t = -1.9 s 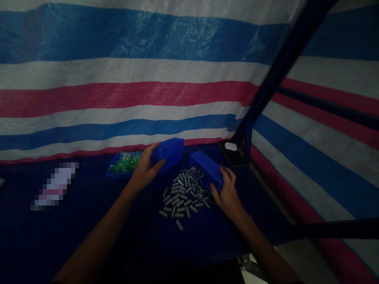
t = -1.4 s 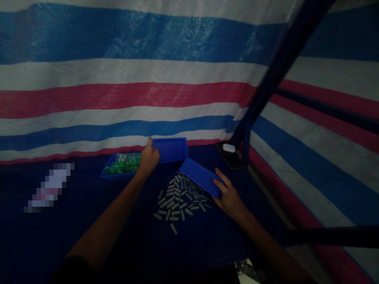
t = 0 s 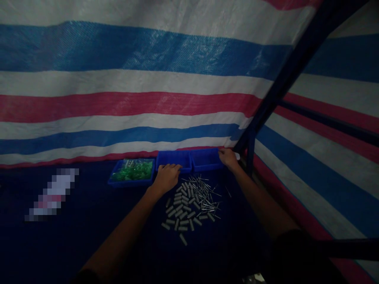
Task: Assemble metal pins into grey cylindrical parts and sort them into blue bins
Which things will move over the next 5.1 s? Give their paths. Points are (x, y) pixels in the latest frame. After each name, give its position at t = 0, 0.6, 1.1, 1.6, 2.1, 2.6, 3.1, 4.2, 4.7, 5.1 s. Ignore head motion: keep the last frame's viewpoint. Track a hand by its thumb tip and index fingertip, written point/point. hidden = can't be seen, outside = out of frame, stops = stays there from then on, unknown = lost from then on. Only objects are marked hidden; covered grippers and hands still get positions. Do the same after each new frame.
blue plastic bin: (133, 172) (133, 172) (133, 172) (133, 172) (130, 177) (121, 199) (141, 200) (146, 187) (119, 173) (129, 169)
heap of small green bags: (133, 170) (133, 170) (133, 170) (133, 170) (131, 176) (121, 197) (151, 199) (178, 205) (182, 207) (182, 207)
small green plastic bag: hidden hidden hidden hidden hidden hidden hidden (171, 264) (176, 239) (179, 222)
left hand: (179, 172)/(182, 169) (179, 169)/(185, 166) (180, 175)/(186, 172) (120, 167)/(114, 157) (120, 189)/(109, 164) (105, 214)/(96, 181) (140, 211)/(144, 175) (150, 184)/(162, 169) (110, 175)/(110, 162) unknown
right hand: (219, 153)/(216, 153) (220, 155)/(219, 153) (221, 157)/(220, 156) (221, 170)/(220, 166) (188, 186)/(193, 180) (191, 193)/(194, 183) (177, 204)/(181, 185) (190, 200)/(191, 191) outside/(149, 263) (182, 219)/(178, 209)

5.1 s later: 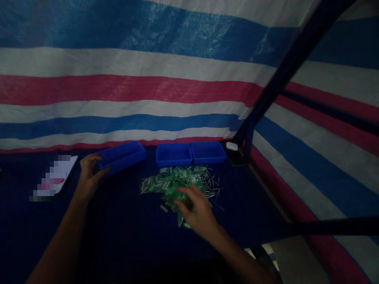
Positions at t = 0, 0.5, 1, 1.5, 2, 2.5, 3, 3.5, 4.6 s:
blue plastic bin: (129, 156) (136, 153) (135, 157) stops
small green plastic bag: hidden hidden hidden hidden hidden hidden (174, 171) (195, 146) (203, 156)
right hand: (181, 200)/(177, 191) (202, 161)/(208, 150) (188, 160)/(189, 151) (184, 158)/(189, 148) (185, 160)/(189, 151) (188, 162)/(187, 156) (183, 166)/(180, 165) (200, 146)/(198, 145) (205, 159)/(206, 155)

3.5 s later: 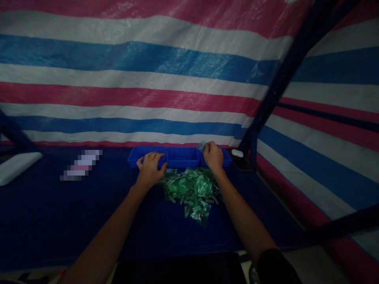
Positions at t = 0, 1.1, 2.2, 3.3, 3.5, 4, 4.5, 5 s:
small green plastic bag: (203, 147) (210, 153) (203, 155) (183, 162) (163, 148) hidden hidden hidden
small green plastic bag: hidden hidden hidden hidden hidden hidden (182, 163) (175, 164)
left hand: (166, 163)/(165, 156) outside (162, 164)/(165, 158) (175, 169)/(180, 166) (158, 155)/(162, 151) (166, 175)/(170, 172) (177, 169)/(179, 169) (174, 164)/(175, 165)
right hand: (207, 146)/(205, 146) (211, 156)/(212, 153) (205, 158)/(206, 154) (187, 166)/(185, 165) (185, 167)/(184, 161) (183, 170)/(179, 169) (187, 163)/(185, 174) (184, 171)/(178, 168)

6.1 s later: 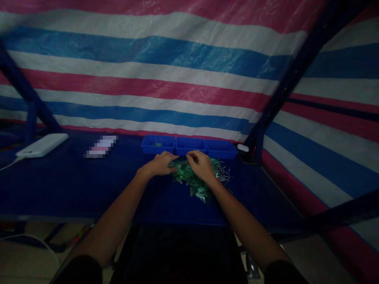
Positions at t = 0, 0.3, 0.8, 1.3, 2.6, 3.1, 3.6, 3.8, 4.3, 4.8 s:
small green plastic bag: hidden (183, 159) (189, 151) (164, 145) hidden hidden hidden hidden hidden hidden
small green plastic bag: hidden hidden hidden hidden (178, 155) (178, 148) (175, 148) (176, 148) (185, 148) hidden
left hand: (177, 168)/(180, 158) (180, 158)/(179, 155) (182, 152)/(185, 156) (174, 150)/(171, 156) (176, 145)/(180, 159) (179, 150)/(177, 154) (176, 150)/(177, 146) (172, 149)/(176, 148) (174, 151)/(178, 151) (172, 151)/(171, 155)
right hand: (188, 157)/(185, 157) (189, 151)/(185, 158) (193, 153)/(192, 150) (189, 156)/(190, 158) (186, 158)/(180, 157) unknown

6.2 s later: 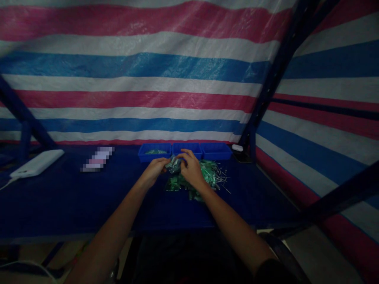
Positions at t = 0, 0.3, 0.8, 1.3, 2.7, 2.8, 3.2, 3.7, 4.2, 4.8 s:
small green plastic bag: (174, 164) (154, 146) hidden hidden hidden hidden hidden hidden hidden hidden
small green plastic bag: hidden hidden hidden (176, 157) (177, 156) (173, 160) (159, 142) hidden hidden hidden
small green plastic bag: hidden hidden hidden hidden hidden hidden hidden (180, 168) (181, 154) (178, 157)
left hand: (171, 159)/(170, 163) (155, 147)/(163, 153) (176, 173)/(176, 168) (174, 157)/(171, 156) (171, 155)/(173, 159) (169, 154)/(172, 161) (163, 147)/(167, 153) (182, 171)/(179, 168) (178, 163)/(180, 161) (175, 161)/(177, 156)
right hand: (184, 162)/(176, 158) (187, 156)/(184, 152) (179, 166)/(180, 164) (180, 156)/(179, 159) (181, 159)/(181, 152) (180, 162)/(175, 160) (193, 154)/(188, 148) (193, 158)/(187, 160) (183, 156)/(180, 159) (182, 154)/(179, 160)

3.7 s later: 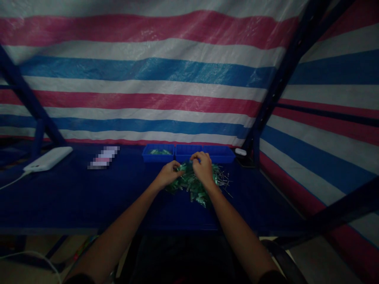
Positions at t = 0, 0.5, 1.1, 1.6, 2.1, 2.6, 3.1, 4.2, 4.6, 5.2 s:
heap of small green bags: (194, 183) (194, 183) (194, 183) (194, 183) (194, 183) (194, 183) (194, 183) (205, 184) (199, 188) (188, 179)
small green plastic bag: (182, 169) (184, 155) (181, 158) (192, 132) hidden hidden hidden hidden hidden hidden
small green plastic bag: (174, 187) (174, 187) (174, 187) (173, 188) (167, 157) (179, 156) (184, 155) hidden hidden hidden
left hand: (185, 172)/(181, 169) (181, 164)/(183, 162) (178, 162)/(180, 157) (178, 182)/(179, 170) (171, 158)/(170, 157) (176, 157)/(179, 160) (179, 162)/(182, 159) (206, 172)/(206, 163) (197, 174)/(198, 168) (205, 206)/(212, 190)
right hand: (196, 160)/(190, 161) (186, 157)/(183, 160) (185, 155)/(182, 162) (191, 140)/(190, 139) (178, 151)/(176, 162) (183, 156)/(180, 155) (185, 152)/(182, 160) (213, 168)/(209, 164) (206, 171)/(202, 169) (212, 172)/(210, 168)

